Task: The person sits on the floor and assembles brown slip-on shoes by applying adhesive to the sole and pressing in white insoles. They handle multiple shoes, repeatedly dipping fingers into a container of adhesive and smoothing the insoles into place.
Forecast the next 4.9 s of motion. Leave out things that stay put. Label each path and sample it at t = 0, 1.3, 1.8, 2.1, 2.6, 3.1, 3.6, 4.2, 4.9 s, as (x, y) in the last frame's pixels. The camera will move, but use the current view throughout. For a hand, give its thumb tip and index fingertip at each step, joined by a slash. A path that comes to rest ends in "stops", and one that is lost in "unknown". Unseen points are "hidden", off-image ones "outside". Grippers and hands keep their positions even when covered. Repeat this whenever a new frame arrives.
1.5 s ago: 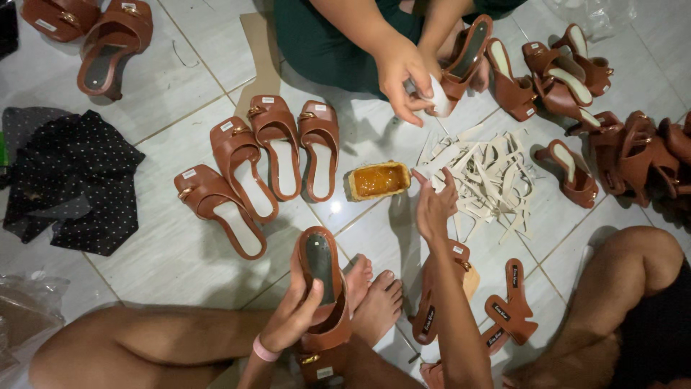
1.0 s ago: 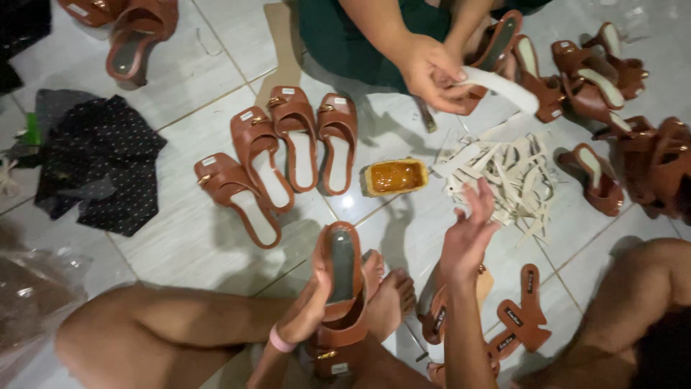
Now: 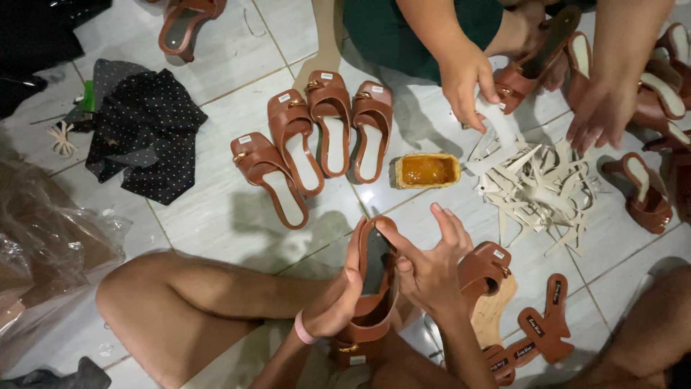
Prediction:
brown slip-on sandal with gold buckle and dark footbed: (368, 296) (372, 294) (370, 298) (371, 295) (372, 297) (359, 278) (385, 278) (397, 270) (390, 271)
left hand: (352, 266)/(360, 221) (354, 270)/(359, 222) (348, 269)/(358, 224) (350, 267)/(361, 223) (356, 273)/(367, 231) (369, 236)/(382, 219) (381, 237)/(399, 221) (388, 232)/(415, 191) (390, 223)/(411, 194)
right hand: (402, 253)/(386, 226) (392, 263)/(378, 239) (397, 264)/(388, 233) (399, 266)/(389, 230) (402, 268)/(396, 234) (400, 274)/(411, 249) (444, 276)/(451, 247) (633, 301)/(653, 299) (568, 269)/(582, 268)

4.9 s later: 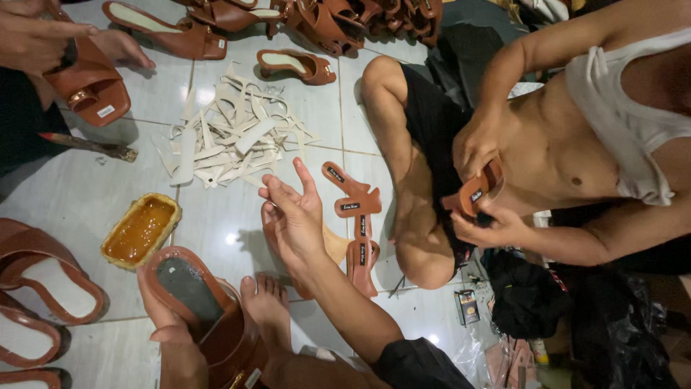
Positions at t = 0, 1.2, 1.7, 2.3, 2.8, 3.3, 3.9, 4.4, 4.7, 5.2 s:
brown slip-on sandal with gold buckle and dark footbed: (214, 326) (189, 336) (193, 338) (190, 340) (191, 340) (188, 339) (186, 342) (193, 364) (186, 376) (188, 367)
left hand: (146, 313)/(152, 256) (124, 350)/(141, 273) (153, 342)/(147, 278) (146, 347)/(146, 280) (152, 344)/(145, 281) (151, 345)/(142, 282) (141, 349)/(146, 281) (119, 366)/(153, 309) (128, 381)/(127, 337) (158, 380)/(144, 333)
right hand: (276, 183)/(297, 162) (227, 277)/(199, 258) (207, 282)/(186, 262) (211, 292)/(188, 275) (211, 294)/(190, 271) (216, 281)/(197, 256) (214, 293)/(186, 268) (191, 213)/(172, 209) (154, 208)/(150, 204) (178, 185)/(170, 187)

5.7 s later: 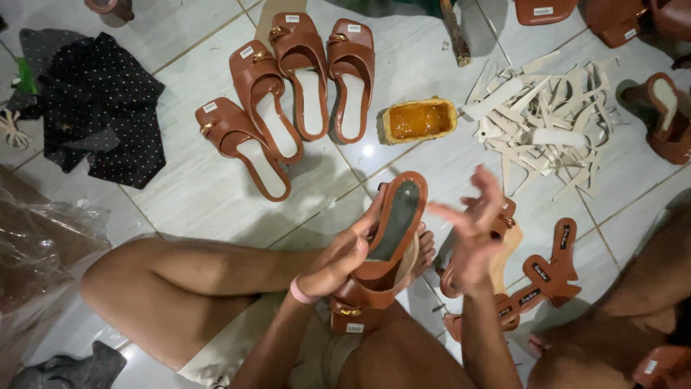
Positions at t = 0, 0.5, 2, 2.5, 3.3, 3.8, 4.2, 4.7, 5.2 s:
left hand: (366, 241)/(382, 192) (363, 244)/(386, 193) (356, 251)/(386, 197) (356, 256)/(390, 198) (345, 237)/(388, 196) (332, 232)/(387, 194) (333, 230)/(384, 194) (336, 231)/(383, 191) (344, 236)/(386, 194)
right hand: (503, 247)/(434, 213) (446, 239)/(407, 201) (435, 260)/(430, 215) (437, 245)/(436, 199) (428, 234)/(413, 196) (424, 229)/(409, 198) (415, 233)/(400, 205) (410, 264)/(395, 222) (429, 229)/(419, 183)

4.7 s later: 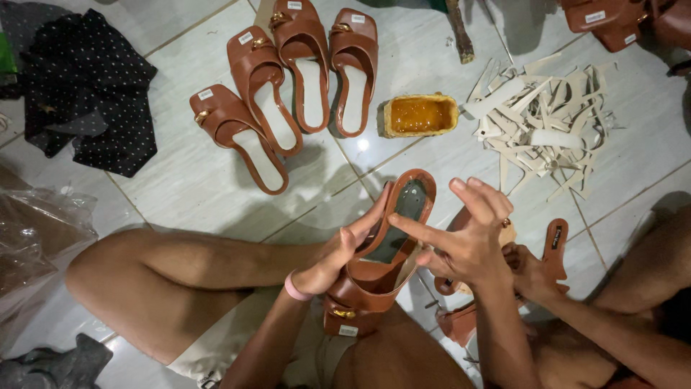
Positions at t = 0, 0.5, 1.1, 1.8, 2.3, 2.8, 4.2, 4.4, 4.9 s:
brown slip-on sandal with gold buckle and dark footbed: (379, 257) (380, 257) (375, 256) (376, 247) (377, 248) (374, 244) (318, 199) (326, 198) (321, 194)
left hand: (342, 229)/(387, 188) (351, 234)/(391, 191) (338, 229)/(384, 189) (332, 215)/(386, 176) (334, 215)/(388, 181) (327, 205)/(387, 173) (250, 190)/(309, 157) (263, 182)/(319, 157) (269, 180)/(319, 155)
right hand: (414, 263)/(399, 220) (435, 228)/(425, 181) (427, 249)/(409, 201) (418, 236)/(398, 194) (419, 234)/(398, 189) (417, 259)/(389, 213) (433, 154)/(415, 136) (417, 121)/(409, 112) (466, 125)/(456, 110)

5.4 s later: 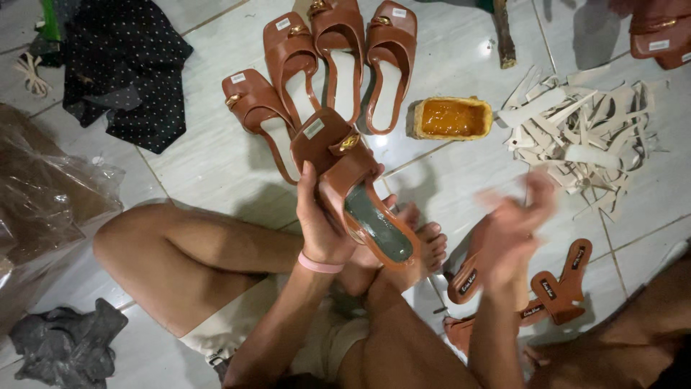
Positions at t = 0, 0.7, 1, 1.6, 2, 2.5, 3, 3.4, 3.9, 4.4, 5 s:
left hand: (300, 168)/(351, 147) (314, 171)/(354, 141) (320, 172)/(352, 141) (327, 175)/(341, 134) (331, 176)/(347, 135) (332, 162)/(354, 135) (317, 150)/(355, 134) (308, 146)/(349, 128) (328, 160)/(354, 134) (328, 160)/(360, 131) (332, 164)/(357, 140)
right hand: (537, 235)/(527, 179) (390, 230)/(377, 194) (392, 231)/(386, 193) (371, 234)/(380, 198) (375, 239)/(388, 201) (379, 243)/(388, 207) (382, 255)/(380, 217) (387, 282)/(384, 241) (376, 238)/(375, 201) (384, 228)/(378, 200) (386, 243)/(378, 205)

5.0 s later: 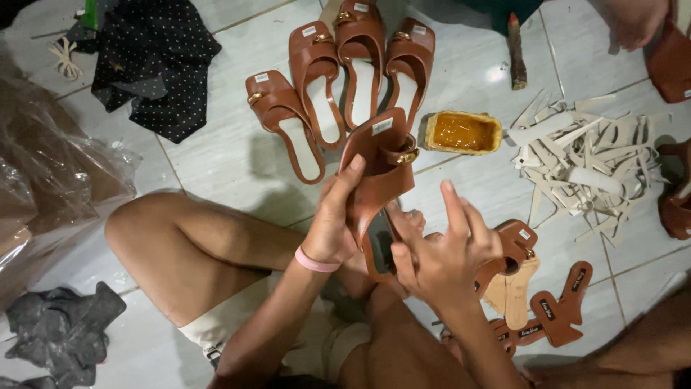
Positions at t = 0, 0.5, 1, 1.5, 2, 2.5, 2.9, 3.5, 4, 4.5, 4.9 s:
brown slip-on sandal with gold buckle and dark footbed: (378, 192) (377, 187) (374, 184) (368, 182) (369, 184) (360, 178) (358, 177) (358, 174) (361, 176) (358, 175) (365, 184)
left hand: (357, 163)/(381, 142) (355, 148)/(386, 131) (348, 142)/(389, 138) (335, 139)/(376, 131) (335, 141)/(384, 139) (318, 138)/(373, 135) (315, 138)/(373, 132) (317, 136)/(376, 127) (315, 137)/(368, 126) (320, 139)/(377, 134) (319, 150)/(370, 139)
right hand: (402, 243)/(396, 206) (400, 260)/(397, 225) (409, 277)/(404, 241) (415, 295)/(401, 267) (415, 283)/(405, 249) (419, 287)/(406, 258) (421, 285)/(412, 249) (428, 274)/(411, 238) (396, 298)/(394, 251) (405, 271)/(399, 231) (455, 236)/(463, 206)

